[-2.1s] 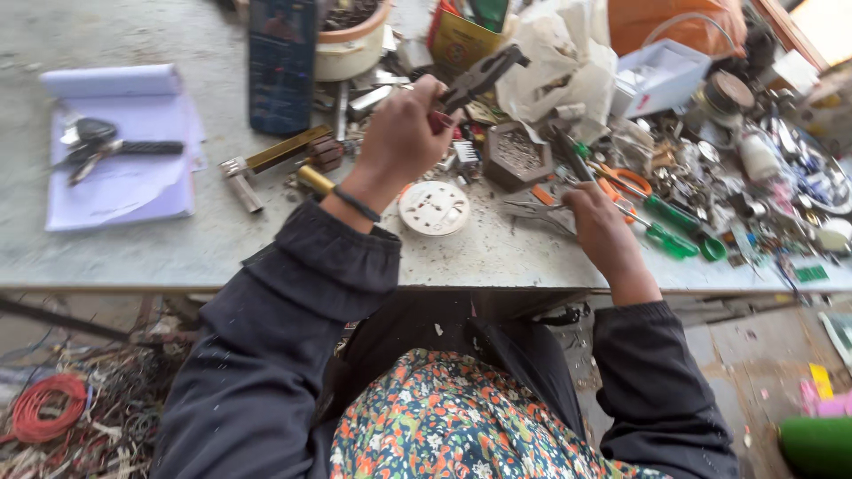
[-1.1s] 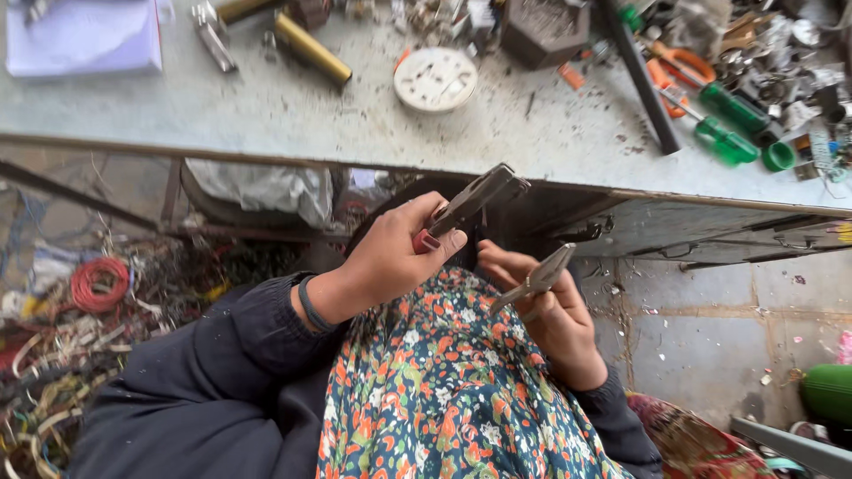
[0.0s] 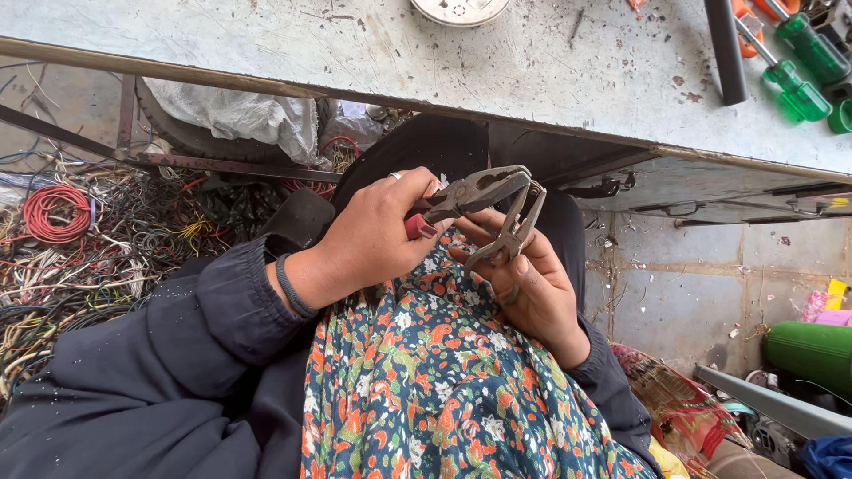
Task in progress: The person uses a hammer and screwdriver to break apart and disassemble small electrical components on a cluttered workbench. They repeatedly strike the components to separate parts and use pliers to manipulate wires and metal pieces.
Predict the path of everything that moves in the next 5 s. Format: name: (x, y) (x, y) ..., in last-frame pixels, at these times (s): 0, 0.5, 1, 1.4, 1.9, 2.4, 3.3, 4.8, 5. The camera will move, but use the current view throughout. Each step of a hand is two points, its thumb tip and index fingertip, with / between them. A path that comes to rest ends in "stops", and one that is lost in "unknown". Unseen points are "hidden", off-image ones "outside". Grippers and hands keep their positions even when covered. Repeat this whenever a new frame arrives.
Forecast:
bare steel needle-nose pliers: (511, 237) (519, 236) (531, 228) (521, 221) (510, 226) (499, 216) (500, 212) (525, 219) (579, 214)
small metal contact piece: (534, 185) (535, 188) (537, 183) (530, 167) (524, 170) (516, 161) (513, 161) (517, 178) (518, 195)
left hand: (447, 223)/(426, 202) (447, 224)/(424, 204) (442, 226)/(425, 206) (451, 223)/(428, 206) (449, 224)/(425, 206) (448, 227)/(428, 205) (445, 232)/(420, 215) (433, 234)/(418, 215) (436, 244)/(425, 224)
right hand: (524, 256)/(497, 225) (530, 259)/(507, 244) (536, 250)/(512, 234) (511, 244)/(509, 224) (507, 243)/(501, 217) (502, 235)/(479, 206) (506, 229)/(469, 207) (518, 238)/(492, 236) (531, 234)/(540, 206)

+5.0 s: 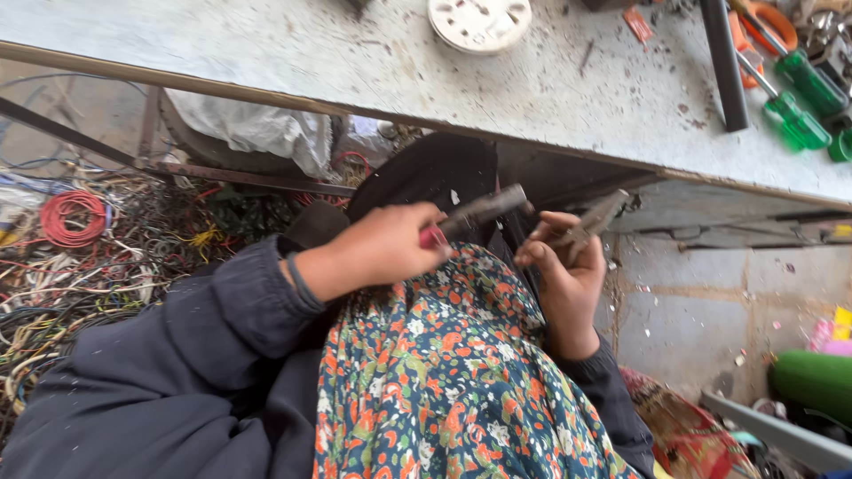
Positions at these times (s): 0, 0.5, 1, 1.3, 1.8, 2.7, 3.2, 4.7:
red-handled combination pliers: (473, 216) (478, 234) (476, 247) (477, 240) (475, 243) (461, 210) (462, 214) (455, 206)
bare steel needle-nose pliers: (586, 228) (589, 225) (590, 225) (571, 224) (562, 226) (547, 212) (539, 207) (521, 219)
small metal contact piece: (527, 208) (531, 231) (535, 230) (526, 228) (520, 210) (509, 181) (513, 182) (504, 175)
left hand: (446, 252)/(436, 233) (457, 267)/(450, 248) (454, 277)/(464, 228) (455, 272)/(465, 223) (454, 275)/(466, 228) (445, 247)/(439, 221) (447, 244)/(443, 221) (435, 233)/(428, 211)
right hand: (539, 245)/(548, 218) (544, 233)/(543, 222) (552, 231)/(551, 220) (537, 234)/(536, 223) (529, 235)/(529, 224) (542, 240)/(519, 199) (539, 229)/(521, 200) (528, 242)/(516, 215)

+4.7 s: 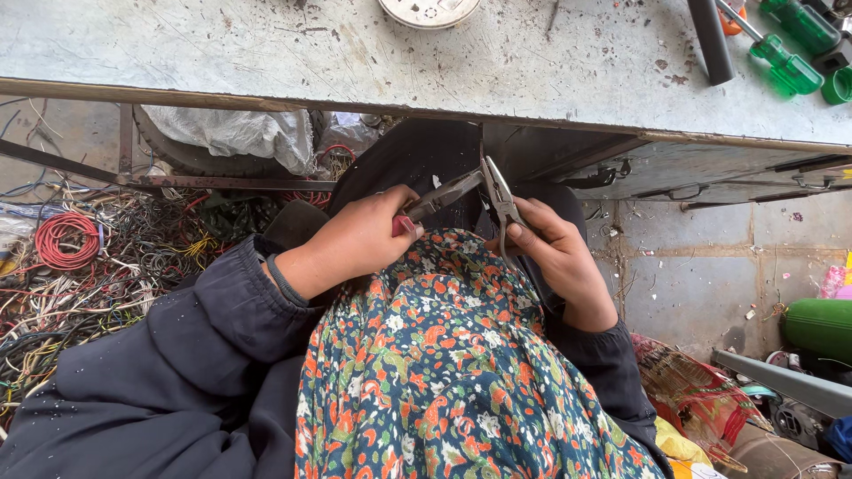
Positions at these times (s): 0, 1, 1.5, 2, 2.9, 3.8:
red-handled combination pliers: (437, 201) (437, 201) (440, 206) (449, 211) (435, 184) (431, 175)
bare steel needle-nose pliers: (505, 206) (499, 214) (509, 213) (498, 242) (491, 227) (502, 226)
small metal contact piece: (482, 164) (489, 175) (487, 183) (505, 194) (497, 163) (477, 135)
left hand: (418, 230)/(410, 209) (414, 228)/(414, 200) (414, 231)/(415, 206) (412, 229)/(423, 201) (404, 210)/(411, 170) (418, 214)/(410, 184)
right hand: (514, 228)/(500, 203) (506, 236)/(486, 198) (512, 234)/(495, 206) (509, 258)/(490, 236) (496, 243)/(464, 228) (507, 242)/(474, 223)

